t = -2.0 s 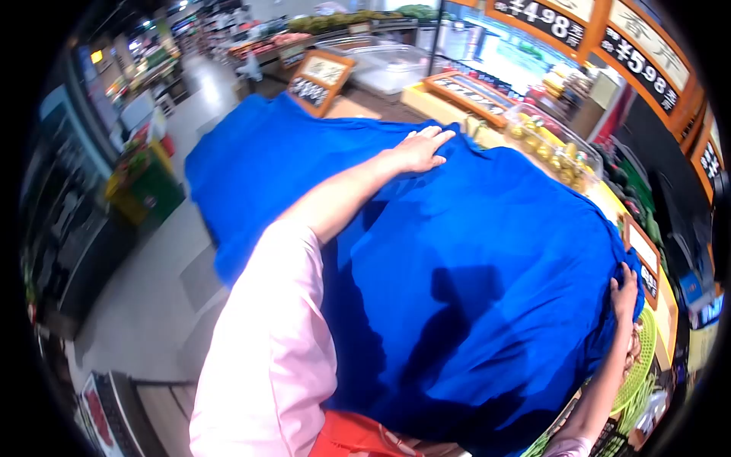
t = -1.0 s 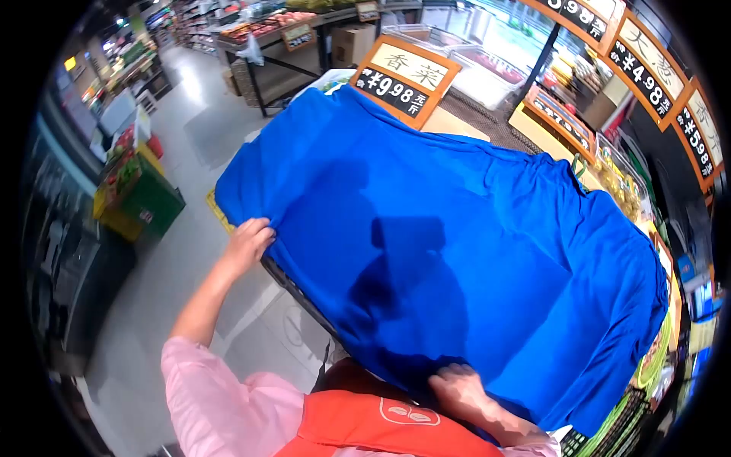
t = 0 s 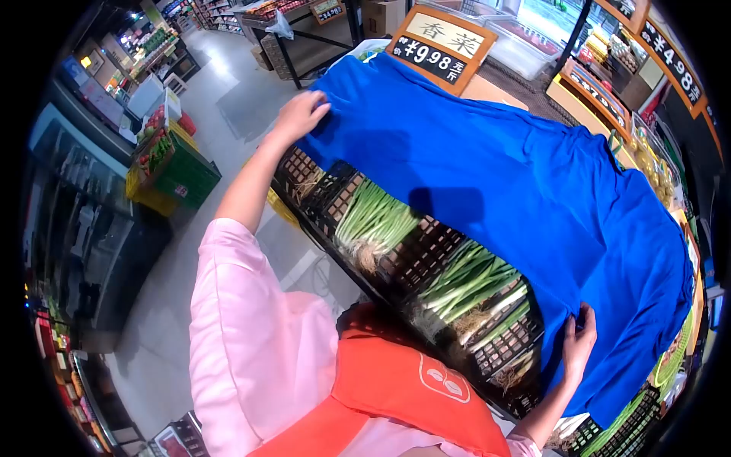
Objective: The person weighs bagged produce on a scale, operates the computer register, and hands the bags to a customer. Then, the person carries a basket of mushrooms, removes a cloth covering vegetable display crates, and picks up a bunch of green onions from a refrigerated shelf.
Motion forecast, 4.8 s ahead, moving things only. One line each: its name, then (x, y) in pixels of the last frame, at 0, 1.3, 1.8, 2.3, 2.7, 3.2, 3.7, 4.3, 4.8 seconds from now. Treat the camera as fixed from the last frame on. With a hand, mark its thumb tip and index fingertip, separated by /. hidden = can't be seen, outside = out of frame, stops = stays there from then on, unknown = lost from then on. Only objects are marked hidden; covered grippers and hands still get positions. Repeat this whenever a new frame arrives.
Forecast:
blue cloth: (514, 189) (434, 122) (462, 155) (544, 244) (572, 317) (608, 348) (596, 322) stops
left hand: (328, 108)/(323, 103) (336, 76)/(343, 66) (405, 184)/(422, 180) (422, 120)/(436, 117) (464, 241)/(483, 233) (554, 199)/(579, 193) (490, 320)/(496, 313) (451, 337)/(448, 339) (477, 352)/(484, 343)
right hand: (572, 321)/(580, 305) (415, 155)/(421, 151) (492, 247)/(495, 233) (489, 378)/(494, 369) (498, 400)/(509, 391) (578, 407)/(608, 401) (525, 353)/(538, 341) (508, 384)/(513, 376) (499, 388)/(503, 382)

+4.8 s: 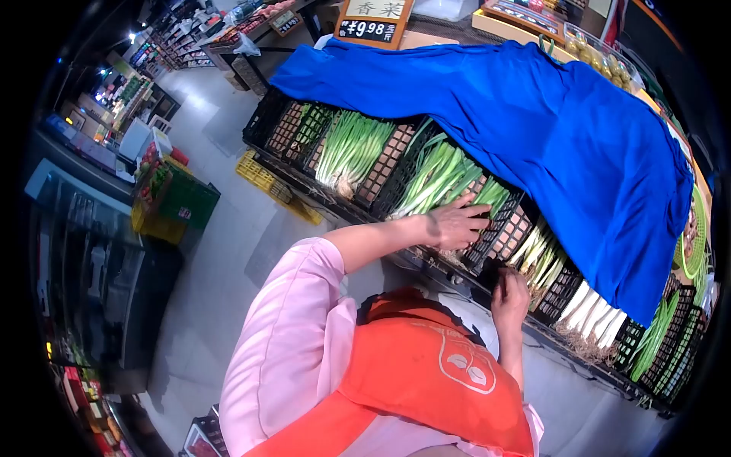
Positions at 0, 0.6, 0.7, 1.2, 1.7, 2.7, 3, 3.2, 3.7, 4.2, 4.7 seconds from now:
blue cloth: (525, 126) (525, 126) (525, 126) (421, 64) (418, 66) (420, 81) (310, 103) stops
left hand: (466, 249)/(472, 239) (349, 140)/(336, 124) (341, 156)/(313, 138) (350, 164)/(340, 145) (360, 141)/(330, 114) (349, 287)/(342, 255) (331, 347)/(340, 343) (270, 344)/(283, 342) (190, 329)/(206, 328) (147, 321)/(155, 321) (127, 325)/(130, 324)
right hand: (502, 283)/(503, 274) (510, 265)/(508, 255) (513, 223)/(511, 212) (398, 96)/(402, 86) (409, 29)/(411, 30) (418, 115)/(415, 103) (428, 116)/(424, 102) (340, 123)/(351, 107) (244, 247)/(243, 239) (140, 268)/(139, 266) (109, 281)/(109, 279)

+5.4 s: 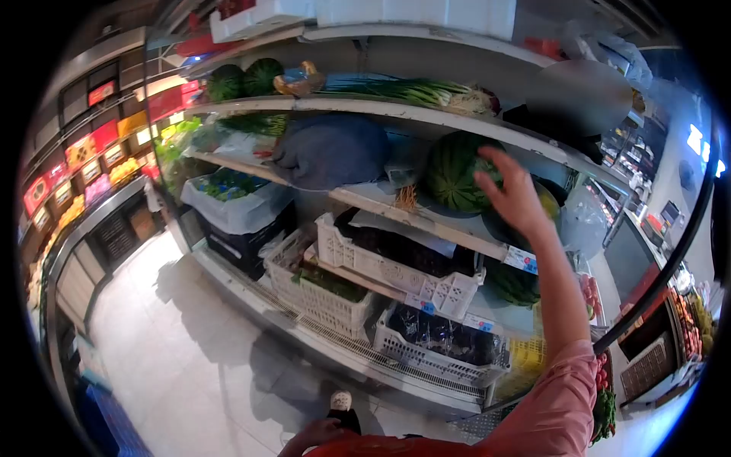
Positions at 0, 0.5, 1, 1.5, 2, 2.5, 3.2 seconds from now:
bunch of green onions: (411, 89) (392, 85) (399, 85) (400, 77) (373, 109) (422, 224) outside
left hand: (343, 431)/(341, 421) (335, 300)/(339, 292) (367, 220)/(378, 206) (396, 82)/(423, 97) (398, 135)/(411, 124) (438, 326)/(449, 324) outside
right hand: (479, 176)/(484, 152) (427, 101)/(442, 88) (434, 101)/(439, 88) (428, 84)/(433, 70) (405, 175)/(414, 143) (416, 273)/(435, 253) outside

